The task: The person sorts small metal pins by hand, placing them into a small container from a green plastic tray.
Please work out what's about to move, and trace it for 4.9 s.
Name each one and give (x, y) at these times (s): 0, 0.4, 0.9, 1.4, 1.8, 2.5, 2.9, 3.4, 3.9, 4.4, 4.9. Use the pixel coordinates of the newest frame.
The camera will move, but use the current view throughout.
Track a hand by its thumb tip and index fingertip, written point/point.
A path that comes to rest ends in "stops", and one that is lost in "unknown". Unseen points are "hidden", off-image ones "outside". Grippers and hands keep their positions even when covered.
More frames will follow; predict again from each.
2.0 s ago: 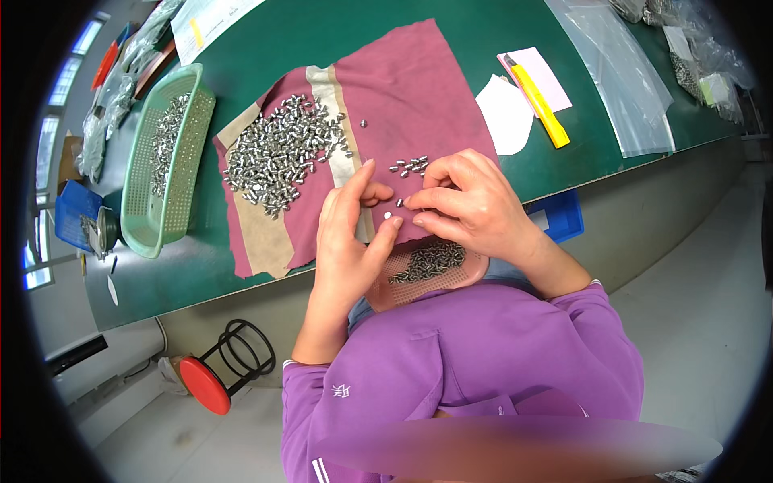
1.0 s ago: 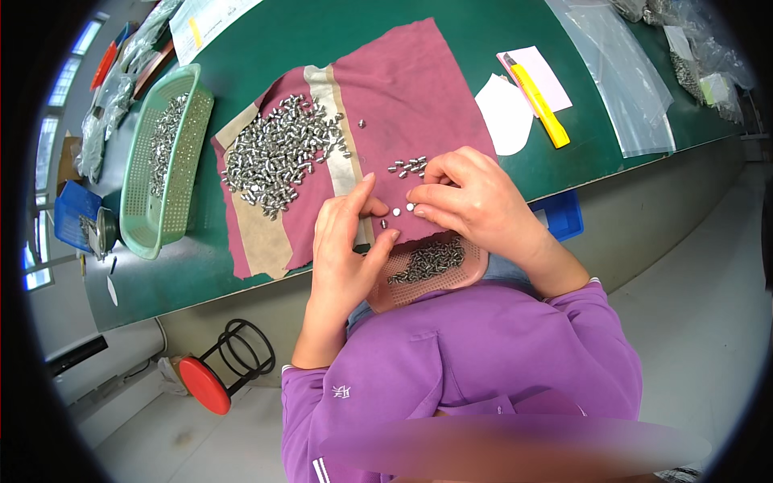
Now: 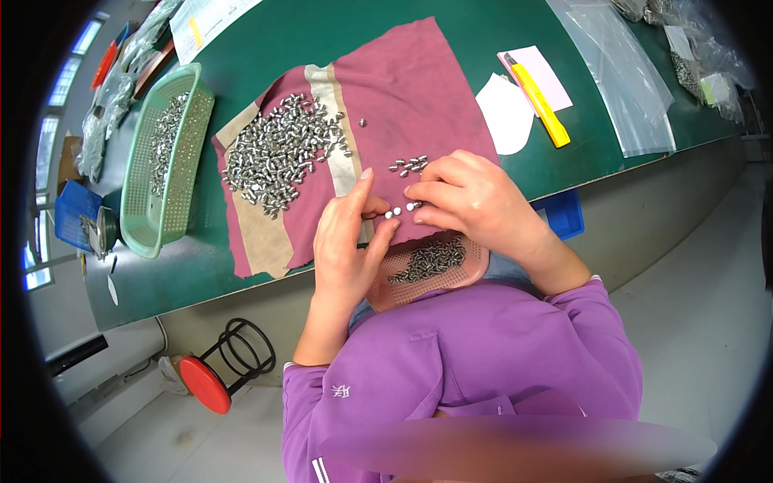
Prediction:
small metal pin: (388, 215) (388, 215) (388, 215) (401, 231) hidden hidden hidden hidden hidden hidden hidden
small metal pin: (397, 210) (397, 210) (397, 210) (408, 231) hidden hidden hidden hidden hidden hidden hidden
small metal pin: (411, 206) (411, 206) (411, 206) (416, 224) hidden hidden hidden hidden hidden hidden hidden
small metal pin: (418, 204) (416, 204) (418, 204) (428, 218) hidden hidden hidden hidden hidden hidden hidden
left hand: (393, 225)/(370, 167) (394, 223)/(374, 164) (397, 225)/(378, 164) (401, 234)/(394, 172) (404, 193)/(385, 134) (397, 209)/(394, 157) (406, 207)/(403, 157) (389, 211)/(387, 154) (389, 212)/(392, 163) (396, 213)/(390, 162) (397, 207)/(383, 158)
right hand: (420, 216)/(416, 196) (423, 210)/(425, 195) (425, 216)/(423, 196) (425, 224)/(422, 205) (423, 182)/(420, 155) (424, 195)/(426, 182) (427, 198)/(429, 185) (434, 197)/(429, 185) (439, 192)/(437, 180) (435, 197)/(428, 186) (422, 200)/(424, 189)

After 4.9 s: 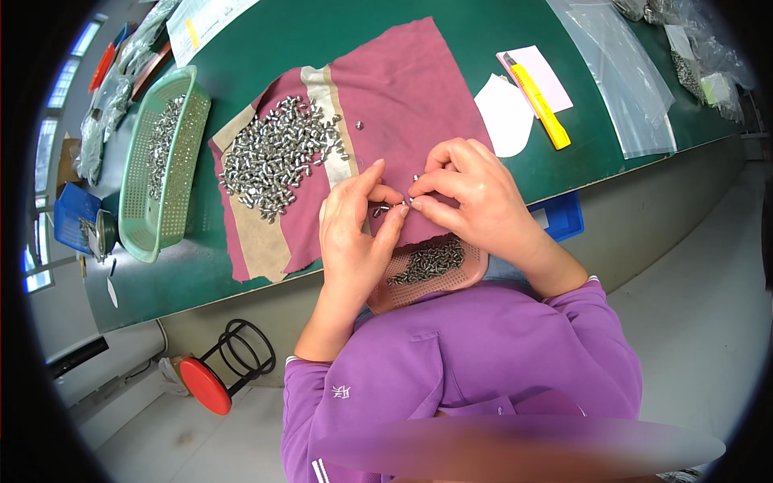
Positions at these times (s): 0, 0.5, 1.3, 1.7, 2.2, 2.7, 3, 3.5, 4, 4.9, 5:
pile of small metal pins: (277, 155) (277, 155) (277, 155) (277, 155) (277, 155) (277, 155) (277, 151) (292, 145) (311, 151) (321, 145) (321, 144)
left hand: (395, 210)/(381, 161) (396, 212)/(384, 161) (401, 225)/(390, 163) (380, 222)/(370, 168) (384, 208)/(385, 181) (352, 199)/(324, 160) (298, 186)/(245, 170) (327, 172)/(287, 142) (272, 174)/(247, 148) (242, 168)/(240, 171) (240, 169)/(239, 175)
right hand: (420, 203)/(423, 192) (427, 204)/(422, 190) (426, 213)/(424, 194) (408, 228)/(406, 210) (427, 265)/(419, 250) (405, 182)/(393, 160) (309, 109)/(279, 114) (336, 107)/(298, 118) (317, 85)/(290, 92) (302, 57)/(288, 64) (308, 46)/(292, 52)

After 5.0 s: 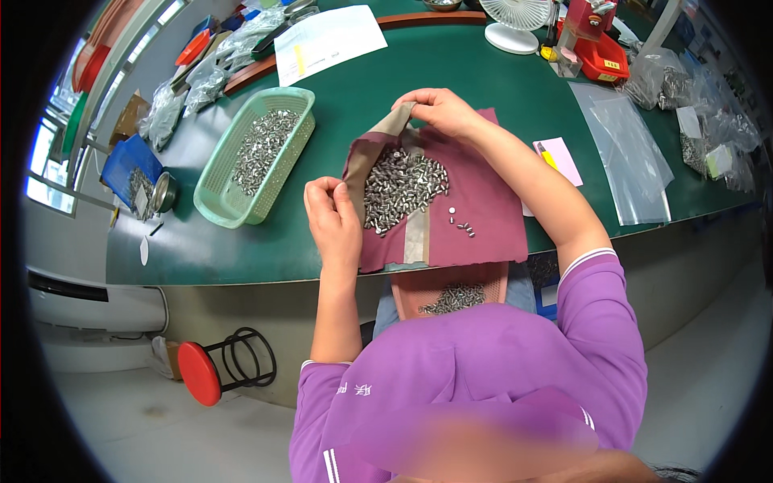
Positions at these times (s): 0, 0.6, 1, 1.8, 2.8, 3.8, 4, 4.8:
pile of small metal pins: (401, 185) (404, 189) (409, 174) (422, 183) stops
left hand: (340, 184)/(337, 188) (308, 190)/(297, 184) (349, 240)/(331, 207) (406, 245)/(397, 214) (448, 236)/(448, 211) (447, 243)/(447, 229) unknown
right hand: (404, 110)/(390, 110) (381, 122)/(368, 104) (372, 252)/(362, 235) (473, 224)/(469, 202) (468, 233)/(469, 219) (468, 245)/(474, 234) stops

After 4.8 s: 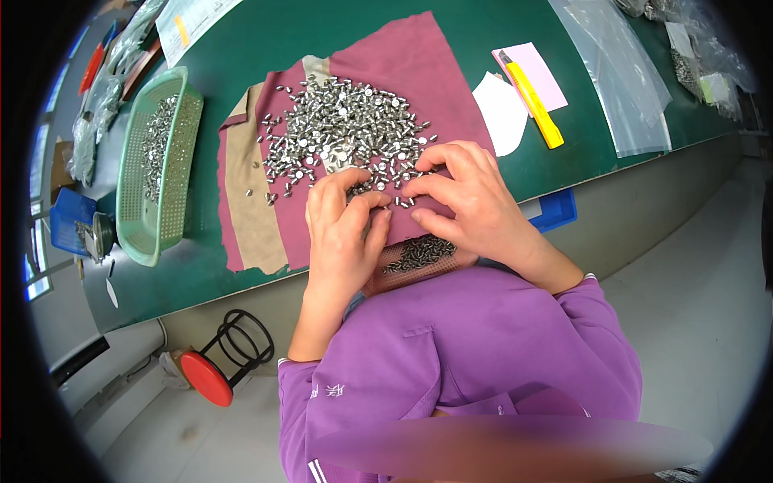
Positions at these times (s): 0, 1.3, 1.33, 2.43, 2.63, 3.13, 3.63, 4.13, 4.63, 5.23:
left hand: (382, 215)/(381, 198) (398, 224)/(385, 182) (396, 223)/(385, 180) (401, 212)/(389, 168) (400, 213)/(383, 164) (395, 216)/(373, 163) (396, 219)/(377, 161) (387, 216)/(367, 164) (386, 222)/(359, 167) (383, 226)/(358, 168)
right hand: (421, 209)/(419, 195) (431, 203)/(415, 189) (430, 203)/(414, 189) (426, 206)/(402, 183) (426, 208)/(402, 181) (422, 206)/(405, 181) (417, 215)/(399, 184) (413, 221)/(398, 185) (413, 223)/(399, 186) (412, 222)/(401, 193)

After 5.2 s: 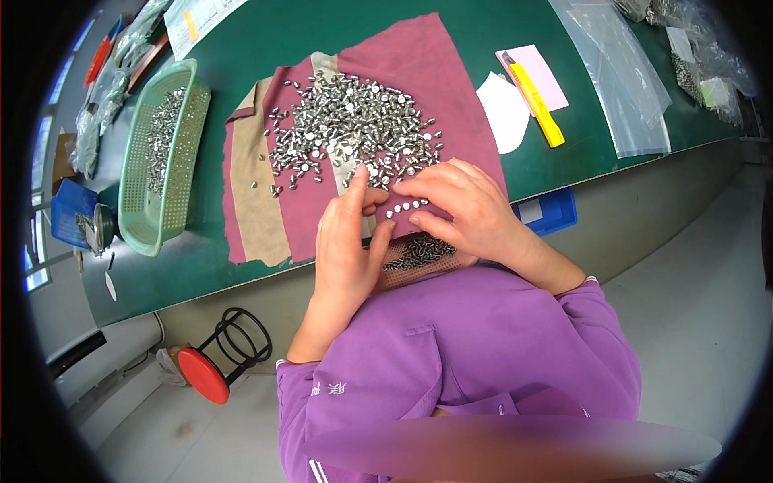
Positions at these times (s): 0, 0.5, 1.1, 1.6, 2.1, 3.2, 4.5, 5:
left hand: (386, 221)/(364, 161) (406, 256)/(397, 187) (387, 208)/(376, 153) (387, 212)/(382, 162) (394, 214)/(390, 165) (394, 215)/(375, 164) (400, 242)/(378, 173) (396, 209)/(372, 154)
right hand: (416, 217)/(405, 187) (424, 249)/(419, 232) (406, 203)/(410, 187) (414, 208)/(414, 193) (417, 211)/(417, 197) (419, 211)/(418, 194) (422, 235)/(416, 210) (414, 204)/(414, 182)

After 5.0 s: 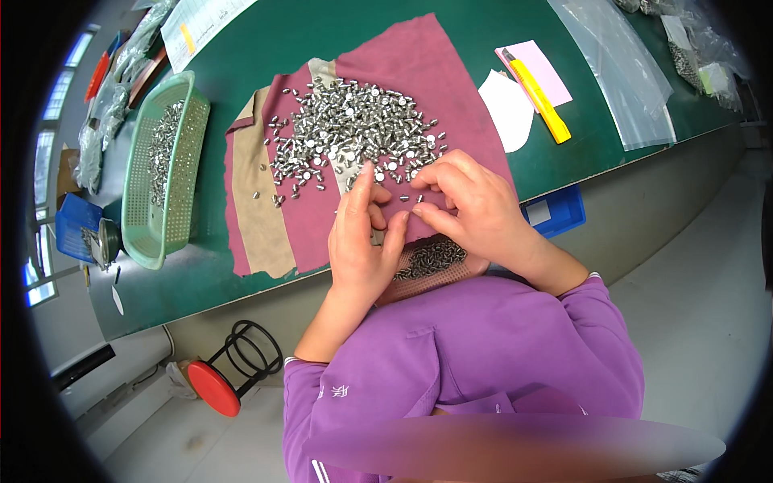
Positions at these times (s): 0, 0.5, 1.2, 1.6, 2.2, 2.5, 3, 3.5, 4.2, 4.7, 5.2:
small metal pin: hidden hidden hidden (401, 214) (399, 215) (398, 219) (398, 219) (398, 219) (398, 219) (398, 219) (409, 236)
small metal pin: hidden hidden hidden (410, 210) (408, 210) (408, 210) (412, 213) (412, 216) (412, 216) (412, 216) (417, 235)
small metal pin: hidden hidden hidden hidden (418, 206) (418, 206) (417, 210) (420, 211) (423, 211) (423, 211) (424, 229)
left hand: (401, 215)/(374, 160) (403, 216)/(381, 158) (403, 216)/(400, 198) (399, 221)/(389, 175) (396, 224)/(378, 172) (402, 224)/(382, 169) (407, 222)/(383, 167) (407, 227)/(383, 166) (403, 233)/(379, 165) (396, 232)/(379, 163) (411, 246)/(403, 176)
right hand: (420, 209)/(419, 186) (421, 208)/(419, 192) (422, 209)/(419, 198) (420, 213)/(415, 199) (429, 209)/(426, 197) (431, 211)/(427, 193) (424, 216)/(426, 203) (426, 218)/(430, 205) (430, 222)/(436, 205) (432, 225)/(434, 204) (430, 243)/(431, 221)

